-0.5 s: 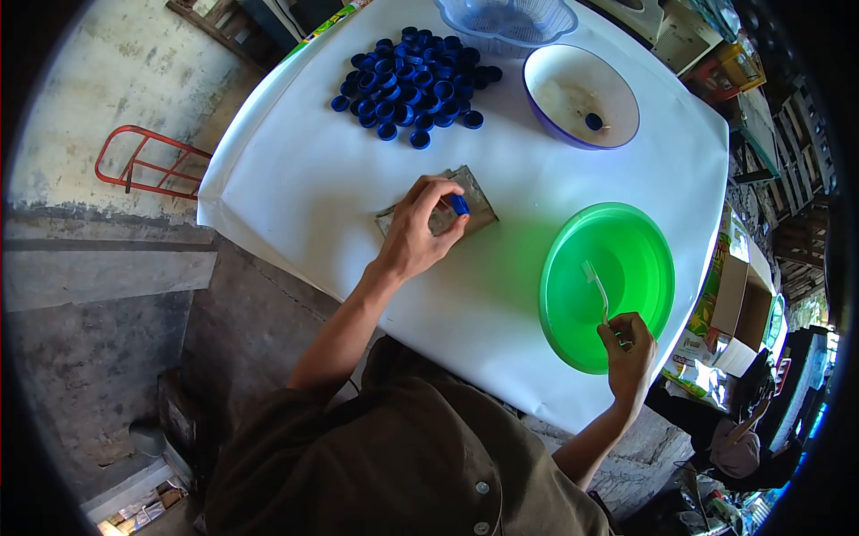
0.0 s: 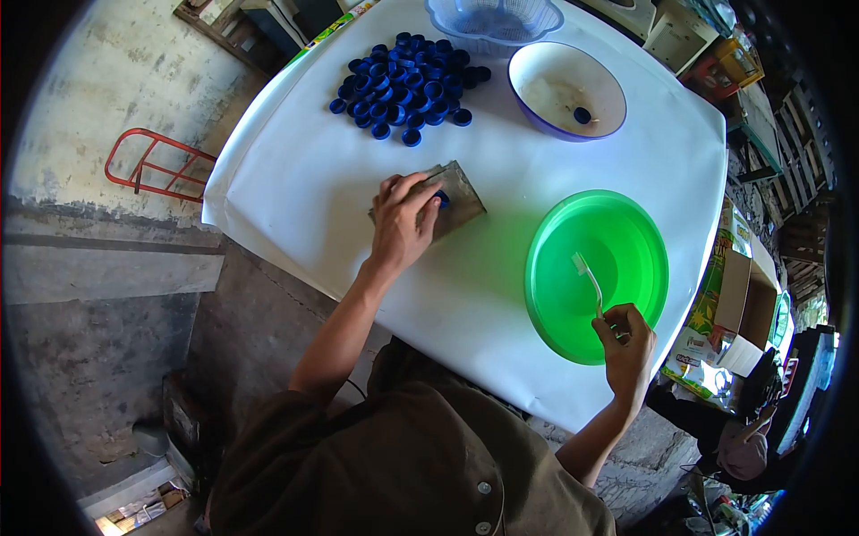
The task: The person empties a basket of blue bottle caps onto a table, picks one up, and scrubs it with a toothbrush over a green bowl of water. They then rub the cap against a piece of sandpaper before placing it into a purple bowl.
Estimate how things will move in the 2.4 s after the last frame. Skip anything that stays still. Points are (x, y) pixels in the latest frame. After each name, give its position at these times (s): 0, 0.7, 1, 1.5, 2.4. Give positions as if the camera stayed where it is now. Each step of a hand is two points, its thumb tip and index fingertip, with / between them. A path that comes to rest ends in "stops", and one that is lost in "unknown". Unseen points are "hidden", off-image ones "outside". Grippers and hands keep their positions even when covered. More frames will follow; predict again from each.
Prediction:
left hand: (433, 204)/(438, 187) (443, 222)/(446, 203) (445, 216)/(439, 202) (443, 215)/(442, 199) (536, 79)/(532, 83)

